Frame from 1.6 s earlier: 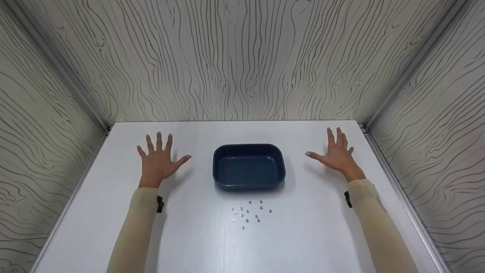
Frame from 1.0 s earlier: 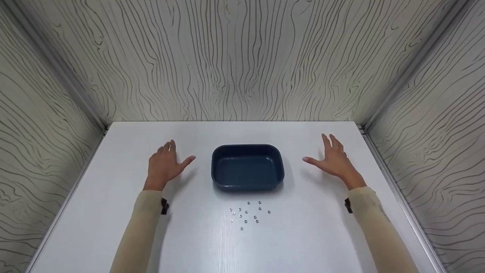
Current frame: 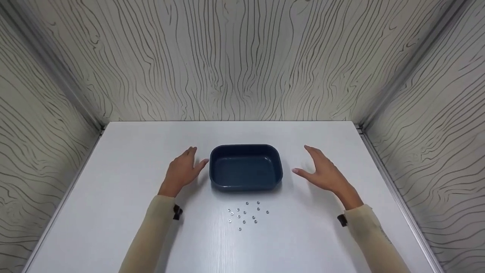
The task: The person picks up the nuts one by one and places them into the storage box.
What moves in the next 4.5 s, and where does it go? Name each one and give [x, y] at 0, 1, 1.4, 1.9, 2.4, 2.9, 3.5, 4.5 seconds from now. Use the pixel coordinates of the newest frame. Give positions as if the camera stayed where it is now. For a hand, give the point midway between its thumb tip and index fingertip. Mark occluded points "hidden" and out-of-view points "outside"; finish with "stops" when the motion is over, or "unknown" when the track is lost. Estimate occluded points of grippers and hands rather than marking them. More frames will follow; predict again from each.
left hand: [207, 161] [220, 163] stops
right hand: [306, 165] [294, 183] [285, 193] [273, 208] [271, 221] [272, 224] [277, 223] [276, 223]

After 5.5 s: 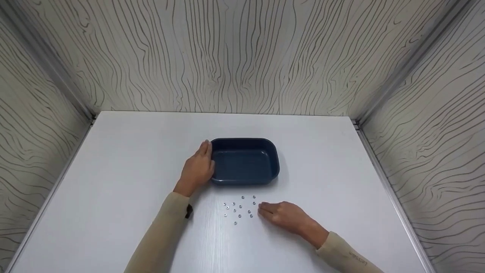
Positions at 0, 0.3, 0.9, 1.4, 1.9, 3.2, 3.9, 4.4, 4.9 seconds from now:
small silver nut: hidden hidden hidden [260, 189] [261, 179] [259, 159] [255, 153] [254, 152] [250, 166]
right hand: [270, 216] [268, 212] [266, 205] [265, 196] [266, 183] [267, 160] [263, 156] stops

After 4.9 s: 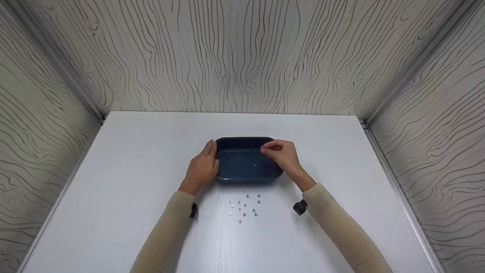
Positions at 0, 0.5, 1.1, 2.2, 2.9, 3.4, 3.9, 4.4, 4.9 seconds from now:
right hand: [267, 156] [268, 166] [264, 181] [260, 200] [263, 207] [268, 207] stops

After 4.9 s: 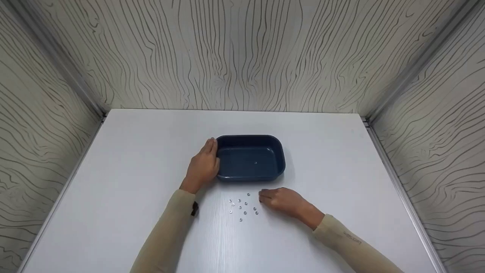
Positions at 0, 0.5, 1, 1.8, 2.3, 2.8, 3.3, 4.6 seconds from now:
small silver nut: hidden hidden hidden [258, 186] [258, 178] [262, 168] [257, 161] [241, 150]
right hand: [272, 203] [271, 203] [266, 201] [263, 191] [265, 183] [269, 172] [265, 165] [268, 154]

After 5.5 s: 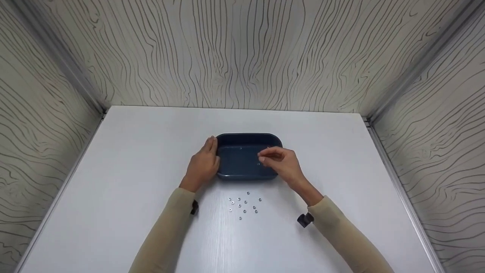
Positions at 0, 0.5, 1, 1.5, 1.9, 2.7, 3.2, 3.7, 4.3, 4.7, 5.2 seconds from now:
right hand: [265, 164] [265, 178] [264, 201] [262, 206] [265, 210] [269, 211] [270, 210] [269, 209] [269, 207] [270, 205] [267, 202]

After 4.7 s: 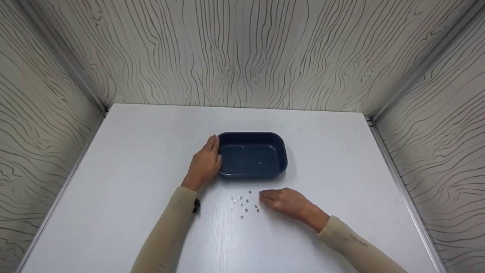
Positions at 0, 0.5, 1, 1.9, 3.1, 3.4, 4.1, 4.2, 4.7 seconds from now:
small silver nut: hidden hidden hidden [262, 172] [263, 154] [266, 148] [248, 160] stops
right hand: [272, 204] [269, 201] [269, 195] [267, 177] [269, 159] [273, 155] [274, 154] [274, 155] [269, 166]

